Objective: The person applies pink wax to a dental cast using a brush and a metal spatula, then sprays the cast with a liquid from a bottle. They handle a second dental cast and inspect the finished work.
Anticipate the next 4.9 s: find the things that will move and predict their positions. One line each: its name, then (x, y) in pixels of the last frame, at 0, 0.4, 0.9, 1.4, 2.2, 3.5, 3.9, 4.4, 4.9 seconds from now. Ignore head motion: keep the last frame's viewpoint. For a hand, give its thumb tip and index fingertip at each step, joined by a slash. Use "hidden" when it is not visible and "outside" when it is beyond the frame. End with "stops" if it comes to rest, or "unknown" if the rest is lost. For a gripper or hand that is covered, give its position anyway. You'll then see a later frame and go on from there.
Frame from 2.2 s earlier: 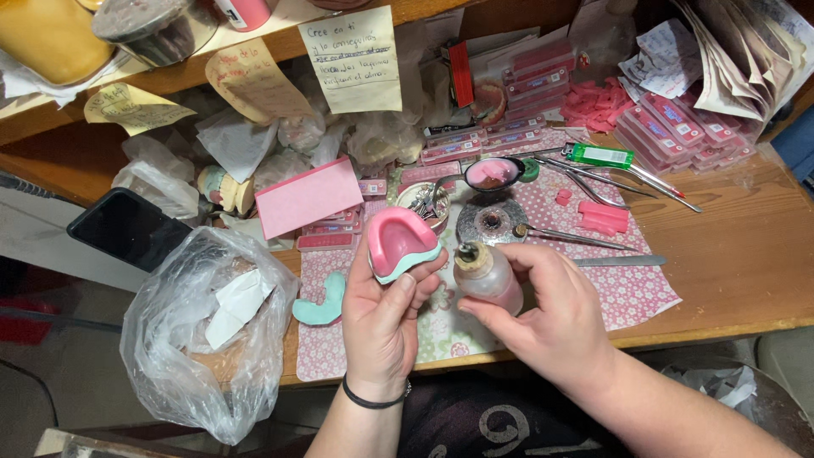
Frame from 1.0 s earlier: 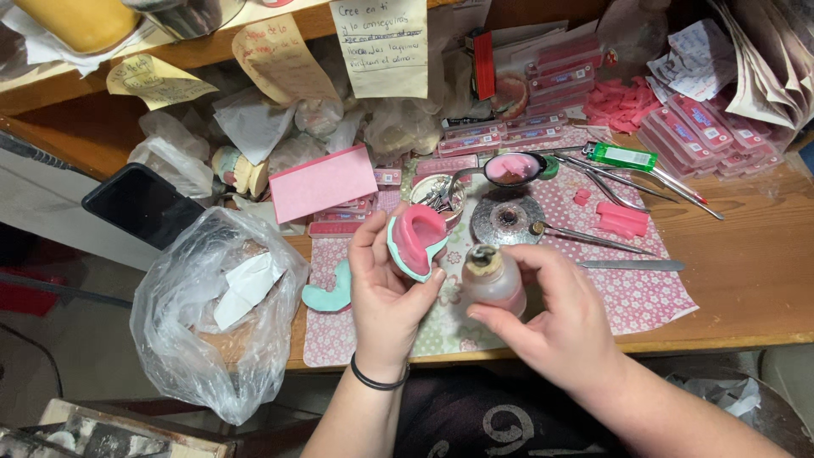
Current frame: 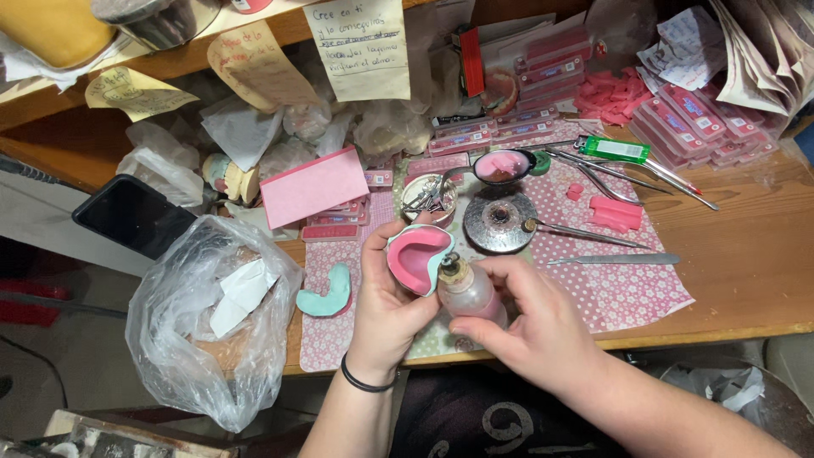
translucent alcohol torch bottle: (468, 290) (480, 281) (484, 282) (473, 274) (491, 269) (478, 263) (492, 265) (674, 217) (726, 203)
left hand: (449, 292)/(404, 230) (440, 301)/(404, 231) (439, 302)/(404, 233) (434, 297)/(398, 222) (431, 299)/(399, 223) (434, 297)/(400, 223) (432, 298)/(400, 222) (430, 294)/(397, 222) (437, 298)/(408, 223)
right hand: (456, 329)/(476, 272) (457, 310)/(488, 259) (468, 308)/(498, 264) (456, 309)/(475, 254) (476, 298)/(500, 255) (458, 293)/(483, 244) (477, 294)/(505, 252) (640, 246)/(681, 201) (702, 219)/(735, 194)

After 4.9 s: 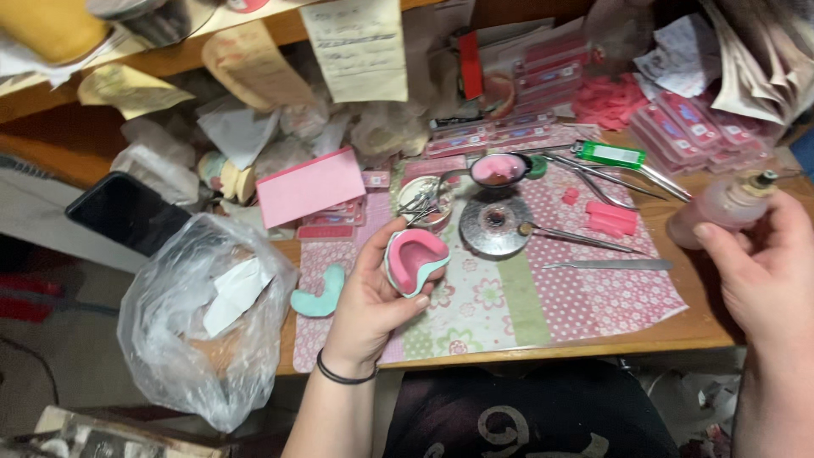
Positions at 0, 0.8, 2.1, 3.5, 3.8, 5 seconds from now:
upper dental cast with pink wax rim and palate: (416, 261) (256, 279) (321, 284) (398, 243) (405, 245) (407, 245)
translucent alcohol torch bottle: (721, 210) (689, 225) (689, 225) (712, 212) (621, 249) (740, 208)
horseshoe-shaped lower dental cast with pink wax: (320, 296) (320, 296) (505, 274) (586, 276) stops
left hand: (430, 300)/(403, 224) (290, 314)/(227, 253) (347, 317)/(302, 261) (432, 280)/(383, 212) (437, 277)/(385, 213) (440, 281)/(387, 214)
right hand: (697, 225)/(731, 200) (393, 339)/(384, 328) (503, 267)/(489, 245) (684, 224)/(724, 190) (589, 271)/(645, 226) (714, 225)/(770, 183)

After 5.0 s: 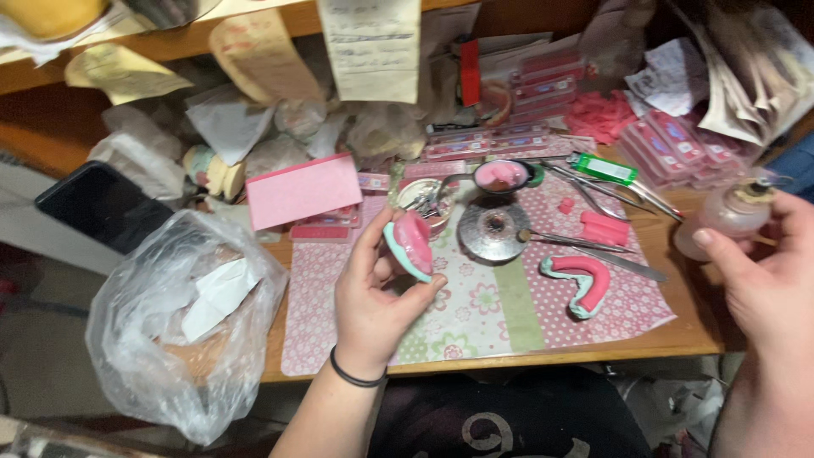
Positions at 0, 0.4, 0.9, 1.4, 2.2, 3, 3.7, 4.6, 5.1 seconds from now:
upper dental cast with pink wax rim and palate: (410, 246) (413, 248) (421, 250) (431, 255) (436, 258) (553, 254) (555, 259) (564, 267) (564, 269)
metal wax spatula: (576, 242) (576, 242) (576, 242) (565, 240) outside outside outside (676, 320) (684, 318)
left hand: (442, 282)/(390, 213) (441, 286)/(398, 219) (449, 290)/(406, 219) (451, 293)/(416, 220) (458, 295)/(422, 220) (565, 304)/(549, 206) (559, 304)/(555, 211) (557, 311)/(571, 224) (554, 312)/(570, 225)
right hand: (699, 235)/(751, 197) (694, 237)/(761, 197) (738, 240)/(798, 258) (591, 259)/(600, 254) (812, 258)/outside outside outside (673, 334)/(637, 310) (679, 328)/(640, 305)

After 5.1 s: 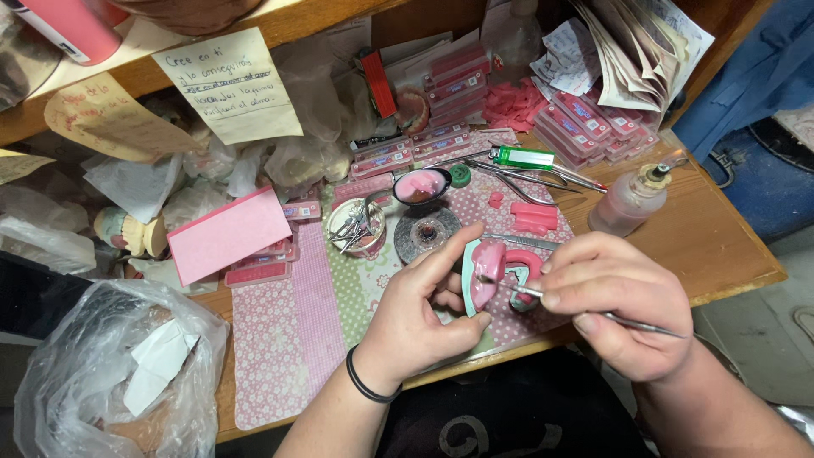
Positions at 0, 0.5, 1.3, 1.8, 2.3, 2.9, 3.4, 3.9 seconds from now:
upper dental cast with pink wax rim and palate: (483, 274) (483, 274) (480, 272) (467, 268) (387, 267) (373, 292) (383, 303) (205, 359)
metal wax spatula: (588, 309) (589, 312) (584, 317) (732, 229) (586, 248) (501, 235) (508, 239) (508, 239)
left hand: (482, 319)/(481, 229) (482, 319)/(482, 229) (482, 316)/(481, 226) (477, 315)/(465, 227) (405, 305)/(363, 225) (394, 327)/(356, 250) (397, 348)/(364, 258) (169, 377)/(179, 344)
right hand: (585, 320)/(550, 302) (583, 324)/(549, 307) (589, 335)/(551, 324) (714, 223)/(711, 210) (576, 315)/(544, 218) (523, 241)/(498, 234) (434, 319)/(423, 251) (370, 330)/(357, 288)

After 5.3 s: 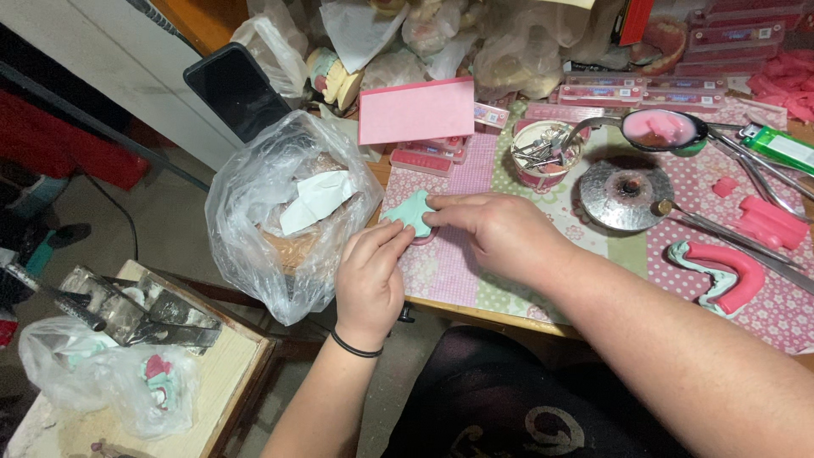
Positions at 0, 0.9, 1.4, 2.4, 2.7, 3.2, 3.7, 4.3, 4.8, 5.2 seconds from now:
upper dental cast with pink wax rim and palate: (411, 215) (410, 215) (410, 215) (423, 217) (443, 226) (470, 241) (478, 244) (486, 253) (486, 253) (479, 239)
left hand: (386, 246)/(413, 230) (386, 243)/(414, 229) (386, 244)/(414, 230) (435, 238)/(432, 194) (414, 217)/(444, 195) (433, 219)/(476, 230) (442, 218)/(485, 231) (449, 218)/(491, 241) (445, 219)/(493, 238) (437, 218)/(484, 220)
right hand: (472, 224)/(429, 224) (476, 225)/(428, 224) (477, 228)/(427, 224) (495, 202)/(460, 168) (507, 182)/(476, 165) (468, 238)/(469, 191) (472, 244)/(471, 185) (473, 251)/(463, 205) (474, 248)/(461, 205) (479, 232)/(467, 176)

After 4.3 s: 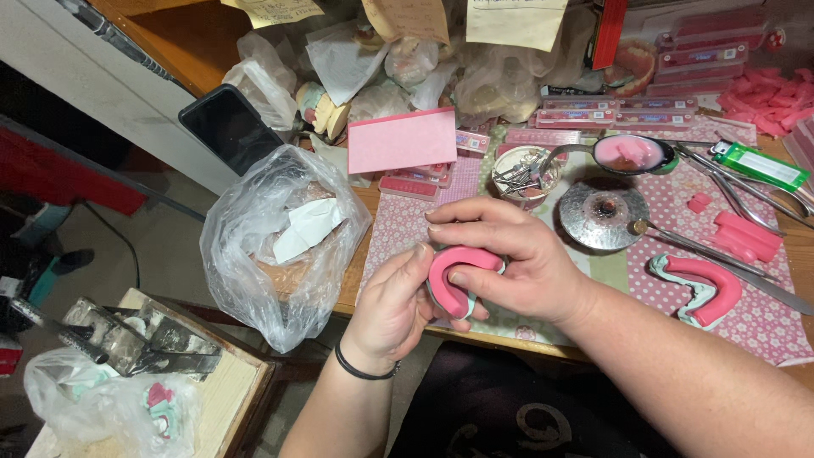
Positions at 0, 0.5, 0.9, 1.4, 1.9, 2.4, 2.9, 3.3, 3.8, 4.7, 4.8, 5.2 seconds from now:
upper dental cast with pink wax rim and palate: (462, 277) (462, 277) (455, 264) (468, 232) (482, 233) (490, 237) (477, 247) (477, 237) (469, 254) (457, 248) (457, 247) (473, 248)
left hand: (427, 244)/(468, 265) (424, 245)/(470, 261) (416, 245)/(461, 245) (432, 245)/(460, 201) (448, 245)/(469, 200) (456, 256)/(475, 206) (439, 255)/(470, 211) (447, 265)/(457, 209) (460, 294)/(449, 227) (487, 286)/(432, 231) (496, 284)/(430, 226) (501, 282)/(440, 205)
right hand: (448, 277)/(436, 234) (449, 274)/(434, 234) (454, 258)/(440, 206) (471, 283)/(471, 246) (487, 281)/(484, 251) (490, 291)/(491, 261) (508, 298)/(497, 261) (510, 263)/(499, 234) (511, 254)/(493, 223) (500, 252)/(476, 217) (499, 252)/(476, 213) (499, 262)/(485, 205)

